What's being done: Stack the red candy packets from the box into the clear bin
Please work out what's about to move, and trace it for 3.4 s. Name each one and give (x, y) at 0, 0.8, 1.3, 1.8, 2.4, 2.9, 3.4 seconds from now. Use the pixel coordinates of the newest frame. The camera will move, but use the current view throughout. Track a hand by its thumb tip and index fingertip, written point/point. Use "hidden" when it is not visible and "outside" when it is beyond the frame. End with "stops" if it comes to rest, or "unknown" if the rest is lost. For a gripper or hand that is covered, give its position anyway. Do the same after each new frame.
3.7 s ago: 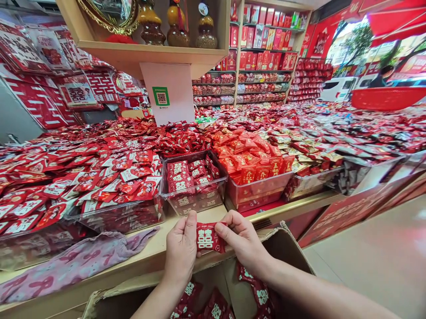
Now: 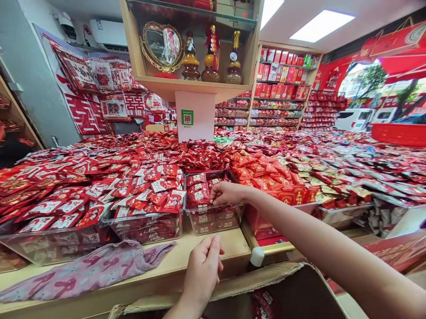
left hand: (219, 236)/(223, 255) (217, 231)/(221, 249) (221, 234)/(223, 249) (202, 225)/(214, 239) (228, 235)/(227, 244) (229, 236)/(222, 228) (220, 231)/(219, 242)

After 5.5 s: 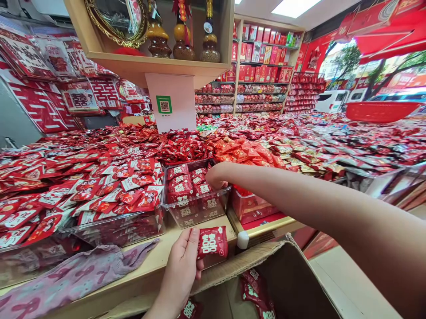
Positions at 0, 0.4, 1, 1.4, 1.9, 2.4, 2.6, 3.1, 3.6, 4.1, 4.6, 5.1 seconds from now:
red candy packet with white lettering: (212, 243) (205, 238) (207, 239) (205, 162) (199, 167) stops
red candy packet with white lettering: hidden hidden hidden hidden hidden hidden hidden hidden hidden hidden (206, 251) (212, 241)
left hand: (201, 229)/(203, 238) (193, 228)/(194, 240) (196, 228)/(199, 238) (191, 227)/(197, 231) (197, 232)/(203, 242) (199, 233)/(206, 243) (200, 234)/(205, 243) (200, 232)/(205, 239) (202, 232)/(208, 235) (194, 230)/(203, 235) (206, 233)/(205, 221) (208, 231)/(209, 224)
right hand: (219, 186)/(218, 189) (203, 189)/(209, 188) (216, 249)/(215, 219) (211, 163)/(213, 154) unknown

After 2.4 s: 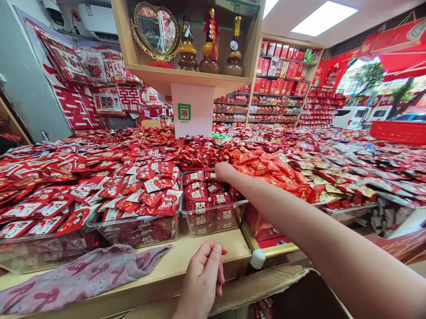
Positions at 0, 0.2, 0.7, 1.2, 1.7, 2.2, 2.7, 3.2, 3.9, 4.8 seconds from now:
red candy packet with white lettering: hidden hidden hidden hidden hidden (226, 262) (231, 254) (231, 262) (212, 181) (217, 182)
left hand: (221, 244)/(226, 254) (221, 244)/(225, 255) (221, 242)/(225, 251) (223, 242)/(227, 246) (215, 239)/(223, 245) (229, 245)/(225, 231) (229, 243)/(228, 234) (227, 241)/(225, 236) (217, 240)/(223, 246) (219, 239)/(225, 249)
right hand: (218, 175)/(217, 171) (220, 171)/(217, 168) (225, 191)/(223, 194) outside/(249, 313) outside (225, 226)/(229, 238) (235, 220)/(243, 237) (242, 286)/(240, 261) (218, 190)/(221, 186) outside

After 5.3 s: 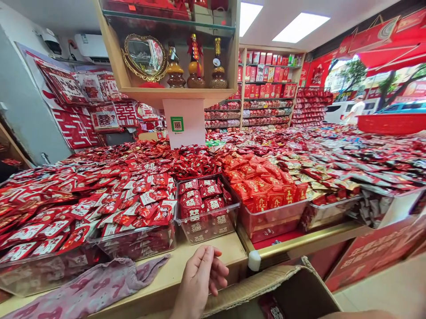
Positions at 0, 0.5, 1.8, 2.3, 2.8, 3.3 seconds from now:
red candy packets with white lettering: hidden hidden (217, 246) (221, 255) (223, 258) (210, 258)
left hand: (214, 246)/(221, 256) (201, 241)/(214, 250) unknown

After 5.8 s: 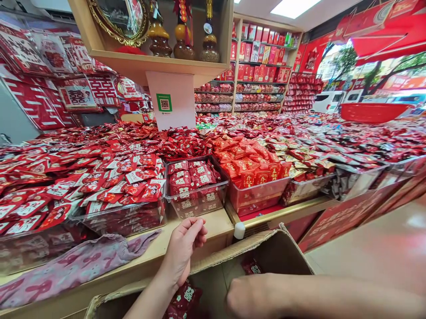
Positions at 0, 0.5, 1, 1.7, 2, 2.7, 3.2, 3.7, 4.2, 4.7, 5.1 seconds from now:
red candy packets with white lettering: hidden hidden hidden hidden hidden hidden hidden hidden (205, 238) (211, 221) (206, 217)
left hand: (203, 222)/(205, 225) (204, 221)/(206, 225) (204, 222)/(205, 226) (203, 224)/(205, 228) (204, 223)/(206, 227) (202, 221)/(204, 225) (204, 221)/(206, 226) (192, 215)/(204, 222) (196, 216)/(198, 222) (207, 222)/(207, 213) (212, 222)/(209, 212)

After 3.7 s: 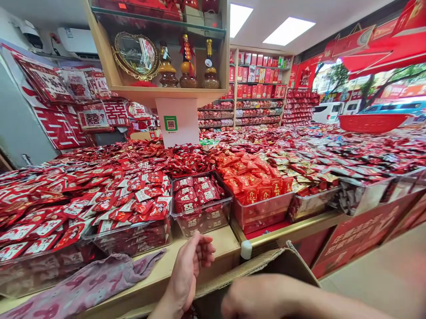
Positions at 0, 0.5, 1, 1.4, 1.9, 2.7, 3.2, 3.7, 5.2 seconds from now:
red candy packets with white lettering: hidden (212, 257) (217, 239) (213, 235) (210, 237) (212, 241) (211, 241) (215, 242) (216, 186)
left hand: (199, 233)/(211, 240) (202, 234)/(205, 240) (214, 240)/(213, 230) (218, 240)/(215, 230) (210, 237)/(211, 231) (202, 233)/(210, 228) (202, 233)/(209, 230) (206, 235)/(216, 236) (203, 236)/(211, 239)
right hand: outside/(233, 317) (213, 241)/(223, 255) (221, 232)/(224, 234) (218, 238)/(222, 237) (218, 237)/(217, 234) (223, 229)/(227, 238) (218, 237)/(224, 239) (224, 236)/(229, 239) (224, 191)/(220, 191)

